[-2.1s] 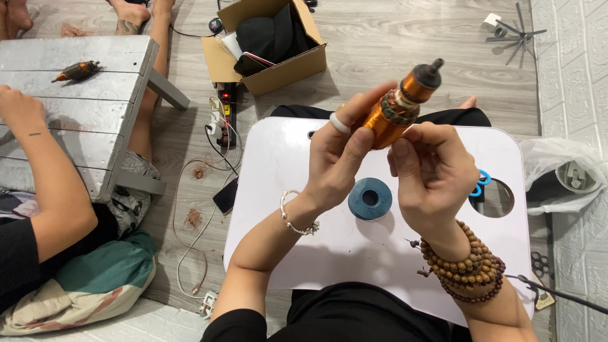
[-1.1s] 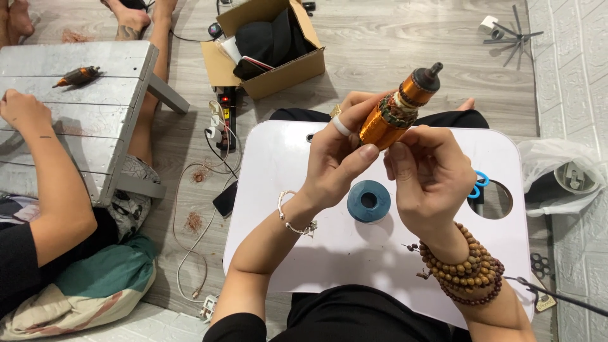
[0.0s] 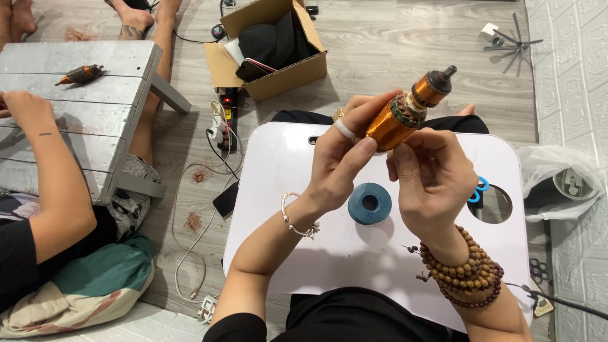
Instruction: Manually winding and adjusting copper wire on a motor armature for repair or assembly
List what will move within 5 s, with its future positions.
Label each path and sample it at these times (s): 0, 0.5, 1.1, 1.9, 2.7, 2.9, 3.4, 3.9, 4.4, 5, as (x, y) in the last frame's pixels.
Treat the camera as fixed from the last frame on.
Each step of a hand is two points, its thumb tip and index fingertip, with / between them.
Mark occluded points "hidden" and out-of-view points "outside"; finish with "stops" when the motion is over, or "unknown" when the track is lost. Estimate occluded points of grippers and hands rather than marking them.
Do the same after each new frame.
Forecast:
copper-wound motor armature: (407, 112) (407, 113) (406, 112) (401, 115) (405, 113) (408, 111) (395, 117) (386, 110) (376, 111) (381, 122)
left hand: (374, 145)/(395, 96) (369, 136)/(392, 97) (376, 139)/(397, 100) (382, 139)/(391, 90) (378, 134)/(390, 91) (380, 134)/(395, 94) (367, 137)/(385, 97) (357, 136)/(376, 99) (345, 130)/(362, 88) (354, 146)/(374, 107)
right hand: (398, 148)/(405, 141) (399, 150)/(406, 139) (399, 148)/(405, 138) (398, 141)/(392, 136) (398, 142)/(397, 139) (401, 147)/(408, 135) (404, 136)/(407, 132) (401, 133)/(403, 127) (405, 124)/(406, 126) (410, 120)/(409, 121)

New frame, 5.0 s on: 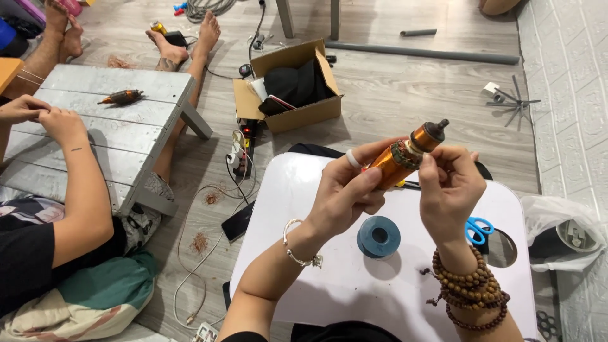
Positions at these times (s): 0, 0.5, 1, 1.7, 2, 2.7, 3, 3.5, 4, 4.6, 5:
copper-wound motor armature: (404, 157) (397, 147) (394, 144) (391, 145) (394, 145) (403, 136) (402, 133) (399, 132) (390, 125) (405, 128) (409, 126)
left hand: (378, 176)/(398, 143) (365, 154)/(394, 132) (375, 155)/(390, 125) (373, 182)/(391, 125) (379, 180)/(395, 133) (380, 161)/(394, 121) (380, 158)/(392, 119) (380, 154)/(391, 112) (377, 153)/(380, 109) (383, 156)/(396, 114) (385, 155)/(396, 112)
right hand: (426, 158)/(426, 158) (430, 153)/(427, 156) (433, 152)/(428, 155) (429, 153)/(426, 157) (424, 157)/(425, 157) (417, 152)/(418, 150) (412, 152)/(410, 146) (400, 148)/(399, 136) (385, 168)/(384, 156) (396, 162)/(397, 159) (401, 166)/(405, 163)

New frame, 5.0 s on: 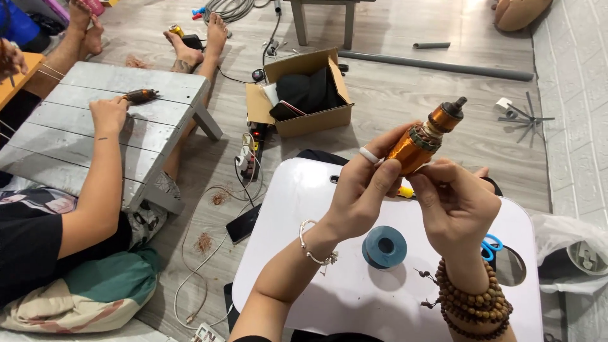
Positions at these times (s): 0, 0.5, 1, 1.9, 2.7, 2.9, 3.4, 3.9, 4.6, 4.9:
copper-wound motor armature: (423, 140) (423, 146) (425, 148) (427, 150) (422, 152) (421, 151) (434, 153) (426, 151) stops
left hand: (398, 167)/(411, 125) (401, 181)/(415, 137) (394, 168)/(417, 135) (397, 187)/(413, 130) (394, 189)/(413, 134) (390, 191)/(414, 135) (402, 176)/(424, 134) (397, 189)/(413, 137) (398, 180)/(417, 137) (396, 178)/(417, 142)

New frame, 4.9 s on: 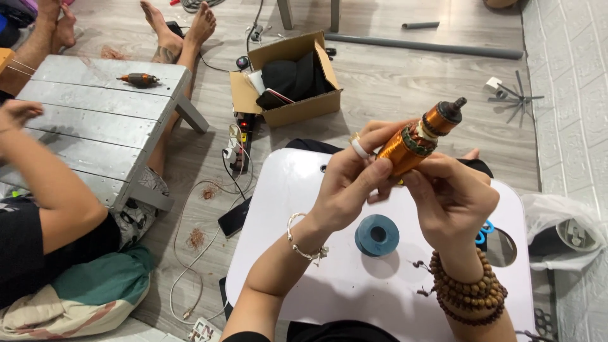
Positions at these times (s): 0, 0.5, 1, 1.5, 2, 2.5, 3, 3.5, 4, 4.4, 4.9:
left hand: (388, 165)/(409, 127) (380, 152)/(409, 121) (391, 163)/(408, 117) (398, 171)/(414, 124) (384, 153)/(407, 120) (389, 175)/(407, 122) (391, 187)/(410, 123) (396, 176)/(411, 121) (395, 171)/(408, 121) (394, 165)/(411, 115) (386, 162)/(408, 121)

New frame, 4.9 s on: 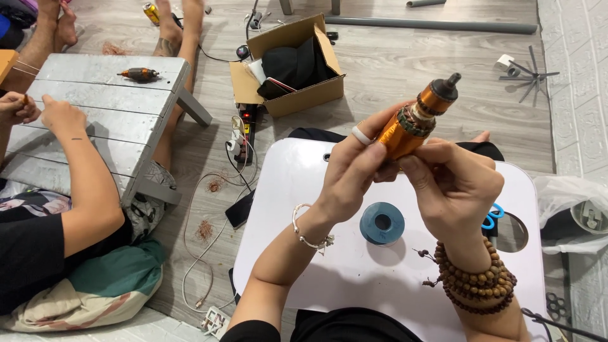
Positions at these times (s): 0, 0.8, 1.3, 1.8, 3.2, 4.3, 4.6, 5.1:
left hand: (384, 151)/(405, 106) (392, 172)/(407, 111) (390, 166)/(407, 111) (376, 138)/(404, 110) (388, 145)/(404, 105) (382, 144)/(402, 110) (394, 154)/(411, 117) (377, 139)/(399, 106)

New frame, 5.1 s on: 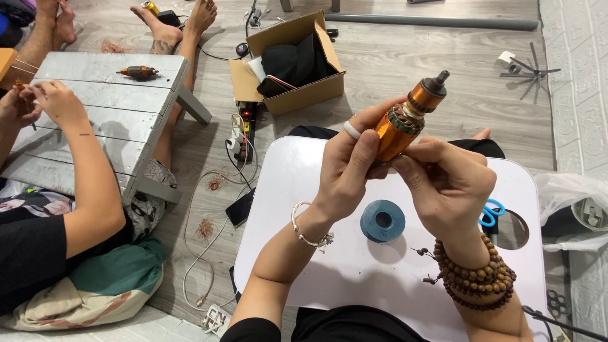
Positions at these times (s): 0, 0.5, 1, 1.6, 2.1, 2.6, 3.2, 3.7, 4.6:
left hand: (375, 135)/(398, 102) (389, 138)/(400, 96) (390, 145)/(402, 103) (368, 132)/(395, 106) (385, 139)/(392, 98) (392, 155)/(402, 105) (381, 146)/(392, 96) (375, 143)/(397, 99) (375, 173)/(385, 101)

